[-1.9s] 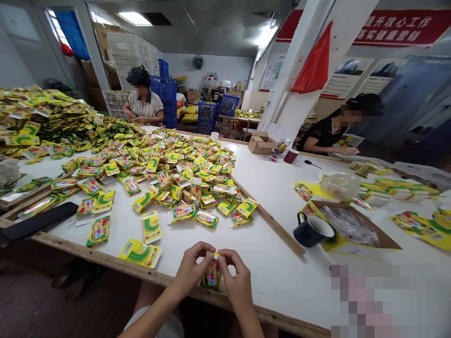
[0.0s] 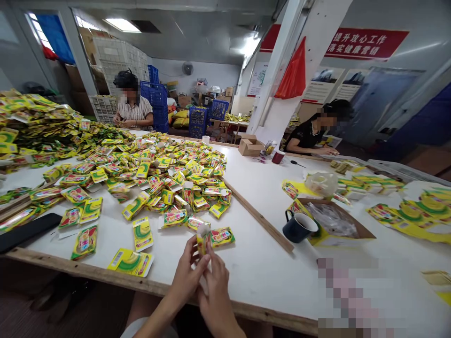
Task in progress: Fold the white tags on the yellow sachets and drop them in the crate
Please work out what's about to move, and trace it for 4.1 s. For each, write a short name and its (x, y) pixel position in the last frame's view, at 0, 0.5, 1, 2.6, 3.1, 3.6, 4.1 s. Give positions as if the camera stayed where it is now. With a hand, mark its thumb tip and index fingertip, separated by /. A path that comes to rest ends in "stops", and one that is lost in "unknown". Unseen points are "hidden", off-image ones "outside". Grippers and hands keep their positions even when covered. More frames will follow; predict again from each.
yellow sachet: (204, 243) (202, 272) (198, 269) hidden hidden hidden hidden
yellow sachet: (222, 237) (222, 237) (222, 237) (227, 246) (213, 261) (203, 272) (201, 273)
left hand: (205, 254)/(201, 237) (202, 261)/(201, 247) (197, 254)/(198, 246) (215, 253)/(231, 236) (207, 254)/(208, 236) (202, 257)/(207, 254) (203, 255)/(205, 254)
right hand: (204, 273)/(201, 253) (212, 262)/(215, 248) (207, 254)/(206, 246) unknown

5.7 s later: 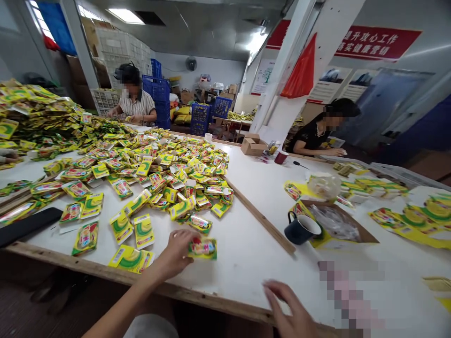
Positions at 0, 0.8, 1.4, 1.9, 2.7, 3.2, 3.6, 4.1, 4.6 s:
yellow sachet: (202, 249) (203, 272) (204, 271) (206, 273) hidden hidden hidden hidden hidden
yellow sachet: (182, 208) (182, 208) (182, 208) (182, 208) (214, 271) (209, 272) (207, 266) (208, 270) hidden
yellow sachet: (199, 223) (199, 223) (199, 223) (199, 223) (199, 223) (199, 223) (199, 223) (199, 223) (211, 247)
left hand: (188, 256)/(202, 240) (201, 259)/(203, 253) (205, 252)/(206, 250) (201, 255)/(205, 249) (204, 265)/(202, 249) (202, 259)/(205, 249) (205, 252)/(205, 251) (204, 257)/(208, 257) (208, 254)/(220, 234)
right hand: (254, 283)/(253, 276) (213, 253)/(212, 248) (211, 252)/(208, 251) (221, 264)/(214, 261) (218, 266)/(218, 258) (214, 256)/(211, 251) (209, 252)/(208, 251) (216, 263)/(210, 260) (263, 297)/(259, 289)

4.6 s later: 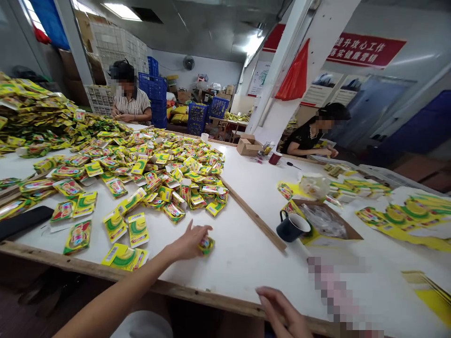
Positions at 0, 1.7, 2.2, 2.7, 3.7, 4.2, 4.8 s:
yellow sachet: (205, 244) (199, 268) (257, 291) hidden hidden hidden hidden
yellow sachet: (173, 212) (173, 212) (173, 212) (173, 212) (202, 270) (200, 270) (228, 282)
yellow sachet: (137, 229) (137, 229) (137, 229) (137, 229) (137, 229) (137, 229) (174, 257)
left hand: (202, 252)/(215, 231) (203, 249)/(203, 250) (180, 222)/(181, 215) (163, 221)/(163, 202) (201, 262)/(207, 255) (202, 254)/(205, 252) (183, 266)/(195, 249)
right hand: (254, 290)/(251, 283) (209, 249)/(208, 252) (250, 272)/(247, 270) unknown

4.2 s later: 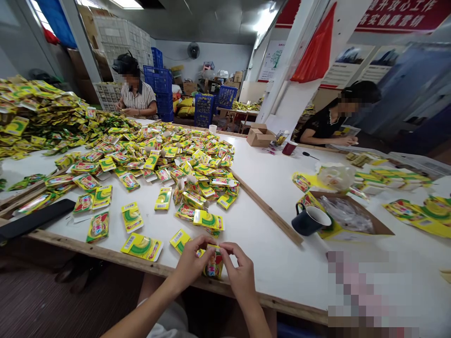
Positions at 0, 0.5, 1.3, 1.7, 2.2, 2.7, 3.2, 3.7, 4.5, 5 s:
yellow sachet: (214, 262) (243, 274) hidden hidden hidden hidden hidden hidden hidden hidden
yellow sachet: (182, 242) (187, 247) (212, 261) (211, 261) (210, 259) (210, 258) (210, 259) hidden hidden hidden
yellow sachet: (209, 221) (209, 221) (209, 221) (209, 221) (209, 221) (209, 221) (209, 221) (212, 224) (208, 259) (204, 260)
left hand: (215, 247)/(218, 244) (196, 257)/(207, 241) (208, 251)/(214, 247) (210, 249)/(214, 246) (212, 241)/(214, 240) (212, 239)/(213, 239) (209, 246)/(214, 243) (210, 221)/(216, 216) (205, 252)/(211, 243) (206, 244)/(207, 243)
right hand: (222, 249)/(218, 247) (252, 264)/(246, 263) (223, 253)/(219, 248) (219, 249)/(217, 244) (219, 242)/(216, 242) (218, 240)/(217, 242) (220, 251)/(217, 248) unknown

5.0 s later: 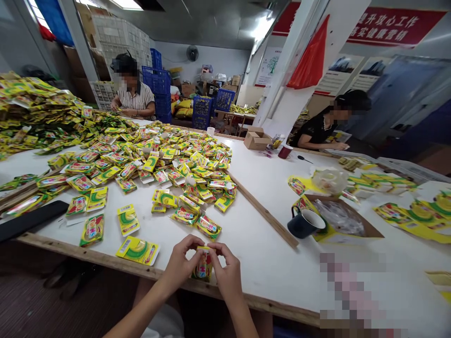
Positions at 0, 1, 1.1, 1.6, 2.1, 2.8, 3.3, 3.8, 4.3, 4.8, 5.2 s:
yellow sachet: (138, 251) (146, 249) (162, 246) (202, 256) (197, 263) (198, 259) (211, 266) hidden hidden hidden hidden
yellow sachet: (209, 226) (209, 226) (209, 226) (209, 226) (209, 226) (209, 226) (209, 226) (218, 254) (215, 268) (206, 261) (209, 265)
left hand: (204, 248)/(206, 246) (155, 249)/(157, 246) (171, 241)/(174, 240) (194, 243)/(192, 233) (198, 249)/(201, 246) (201, 242)/(201, 240) (201, 241)/(206, 241) (216, 257)/(221, 237) (198, 249)/(198, 240) (206, 254)/(199, 236) (208, 256)/(214, 251)
right hand: (211, 249)/(208, 246) (258, 289)/(254, 283) (226, 270)/(223, 266) (206, 254)/(214, 243) (208, 247)/(202, 246) (206, 243)/(205, 243) (224, 254)/(220, 255) (257, 281)/(252, 280) (217, 258)/(216, 260) (210, 257)/(214, 249) (216, 258)/(213, 248)

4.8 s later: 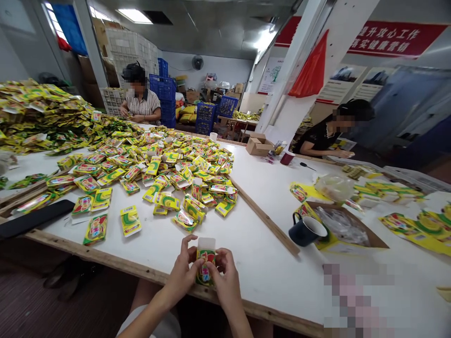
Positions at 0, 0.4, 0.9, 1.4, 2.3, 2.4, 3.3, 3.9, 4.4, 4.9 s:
yellow sachet: (185, 221) (185, 221) (185, 221) (185, 221) (191, 225) (197, 231) (208, 264) (207, 265) (241, 294) hidden
left hand: (205, 257)/(199, 239) (208, 259)/(213, 255) (210, 256)/(214, 255) (210, 251)/(212, 253) (185, 226)/(181, 224) (188, 228)/(185, 228) (204, 253)/(209, 245) (209, 249)/(210, 249) (203, 243)/(207, 233) (192, 221)/(188, 220)
right hand: (209, 260)/(214, 253) (215, 261)/(212, 252) (217, 258)/(214, 255) (216, 253)/(214, 255) unknown

